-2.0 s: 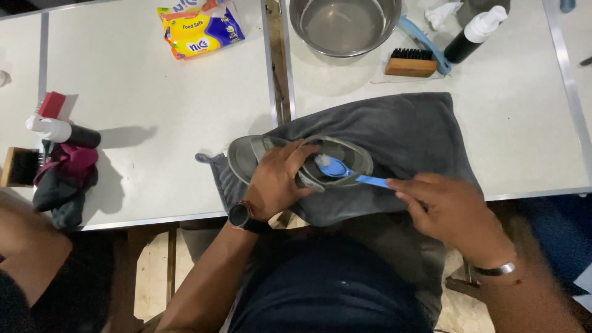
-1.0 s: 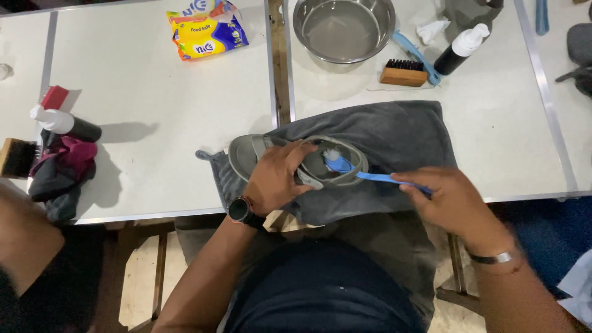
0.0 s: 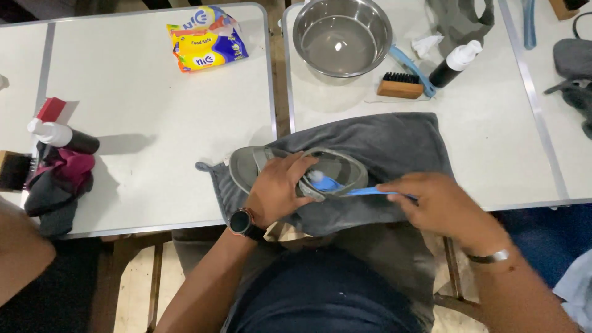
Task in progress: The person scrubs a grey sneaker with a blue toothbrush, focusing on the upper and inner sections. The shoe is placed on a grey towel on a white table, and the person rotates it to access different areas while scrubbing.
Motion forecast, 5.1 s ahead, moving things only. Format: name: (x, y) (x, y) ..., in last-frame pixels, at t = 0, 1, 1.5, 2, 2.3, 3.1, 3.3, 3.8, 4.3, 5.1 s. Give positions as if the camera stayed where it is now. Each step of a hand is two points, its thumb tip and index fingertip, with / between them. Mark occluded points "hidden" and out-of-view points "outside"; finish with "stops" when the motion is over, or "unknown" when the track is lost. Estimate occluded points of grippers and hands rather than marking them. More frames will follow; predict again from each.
blue long-handled scrubbing brush: (364, 191) (374, 189) (354, 199) (406, 197) (367, 191) (408, 191) (386, 191) (400, 187) (356, 194) (371, 189)
right hand: (390, 198)/(379, 193) (401, 201)/(385, 184) (376, 226)/(362, 203) (435, 210)/(417, 199) (391, 206)/(376, 196) (436, 202)/(418, 194) (417, 205)/(400, 195) (432, 199)/(418, 191) (372, 201)/(363, 194) (391, 193)/(381, 186)

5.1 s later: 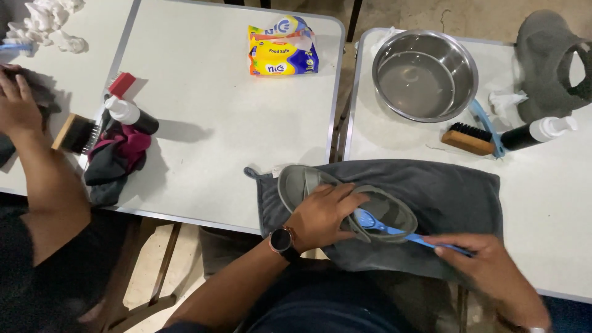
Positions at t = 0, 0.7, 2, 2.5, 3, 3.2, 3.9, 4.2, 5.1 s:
blue long-handled scrubbing brush: (413, 238) (459, 244) (456, 245) (395, 235) (454, 247) (403, 236) (409, 239) (421, 239) (455, 241)
left hand: (354, 237)/(365, 199) (358, 239)/(367, 198) (334, 233)/(341, 204) (340, 232)/(339, 200) (337, 233)/(341, 205) (333, 234)/(339, 206) (339, 234)/(348, 191) (338, 235)/(346, 192) (334, 233)/(346, 197)
right hand: (435, 249)/(424, 238) (494, 259)/(479, 250) (489, 258)/(471, 250) (418, 245)/(408, 236) (490, 259)/(473, 252) (426, 246)/(415, 238) (436, 251)/(424, 244) (453, 251)/(441, 243) (493, 255)/(477, 247)

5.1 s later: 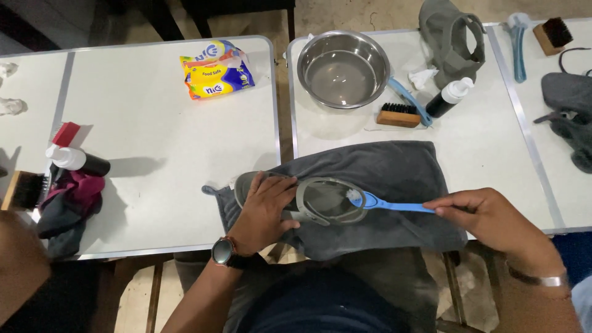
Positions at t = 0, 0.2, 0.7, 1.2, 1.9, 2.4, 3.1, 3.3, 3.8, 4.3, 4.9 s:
blue long-handled scrubbing brush: (405, 206) (379, 205) (407, 203) (354, 207) (346, 212) (380, 213) (409, 215) (381, 215) (387, 212) (350, 216) (359, 214)
right hand: (437, 210)/(424, 207) (403, 210)/(390, 206) (437, 206)/(425, 203) (377, 218)/(368, 209) (365, 220)/(356, 213) (408, 220)/(399, 214) (441, 217)/(429, 217) (410, 219)/(399, 214) (416, 215)/(405, 212) (370, 221)/(362, 215) (384, 219)/(372, 213)

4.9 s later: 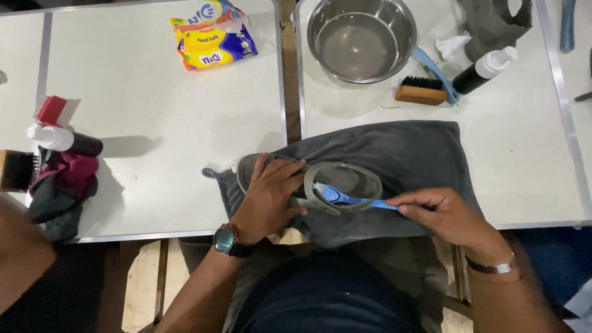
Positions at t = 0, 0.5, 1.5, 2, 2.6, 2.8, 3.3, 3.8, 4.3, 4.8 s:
blue long-handled scrubbing brush: (372, 203) (371, 201) (370, 200) (370, 200) (369, 198) (369, 198) (389, 205) (386, 203) (391, 204) (374, 200)
right hand: (400, 209)/(386, 201) (401, 208)/(388, 201) (398, 206)/(387, 199) (397, 208)/(386, 198) (395, 210)/(385, 197) (395, 208)/(384, 196) (419, 218)/(406, 206) (416, 218)/(406, 209) (418, 219)/(405, 208) (399, 215)/(389, 202)

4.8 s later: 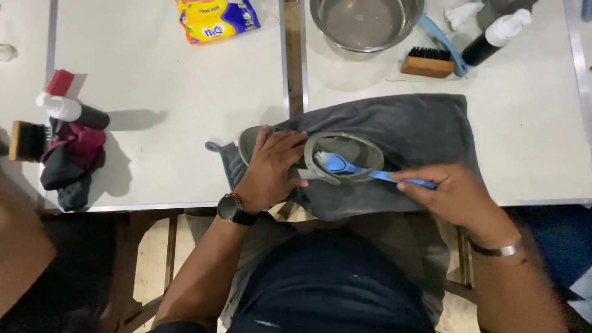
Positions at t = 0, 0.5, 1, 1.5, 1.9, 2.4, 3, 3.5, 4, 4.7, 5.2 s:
blue long-handled scrubbing brush: (375, 174) (382, 166) (390, 163) (371, 171) (388, 175) (391, 175) (418, 176) (387, 172) (389, 172) (402, 160) (396, 163)
left hand: (310, 184)/(310, 150) (309, 188)/(311, 147) (313, 183)/(306, 137) (308, 184)/(281, 121) (307, 185)/(285, 126) (308, 185)/(285, 125) (306, 187)/(284, 126) (305, 184)/(284, 127) (308, 182)/(286, 129) stops
right hand: (399, 188)/(390, 176) (407, 181)/(398, 169) (416, 179)/(408, 165) (389, 180)/(382, 169) (411, 183)/(400, 172) (419, 181)/(408, 171) (453, 180)/(441, 172) (413, 178)/(404, 170) (425, 171)/(410, 166) (435, 137)/(424, 149) (419, 146)/(414, 159)

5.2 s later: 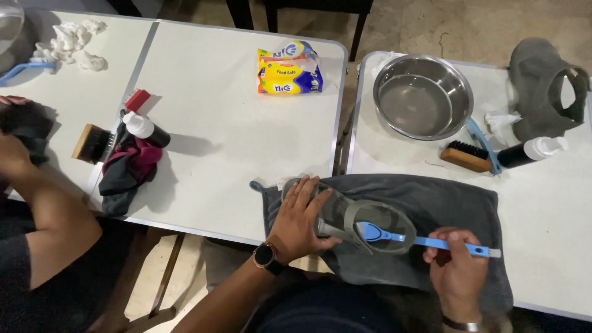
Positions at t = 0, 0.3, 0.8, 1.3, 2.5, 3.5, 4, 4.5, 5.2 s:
blue long-handled scrubbing brush: (427, 241) (470, 243) (419, 241) (443, 243) (454, 242) (411, 240) (453, 246) (437, 246) (402, 242)
right hand: (453, 231)/(445, 242) (501, 227)/(495, 238) (438, 229)/(429, 235) (468, 233)/(460, 242) (482, 232)/(471, 237) (430, 233)/(426, 240) (478, 239)/(469, 246) (458, 240)/(448, 248) (416, 236)/(404, 238)

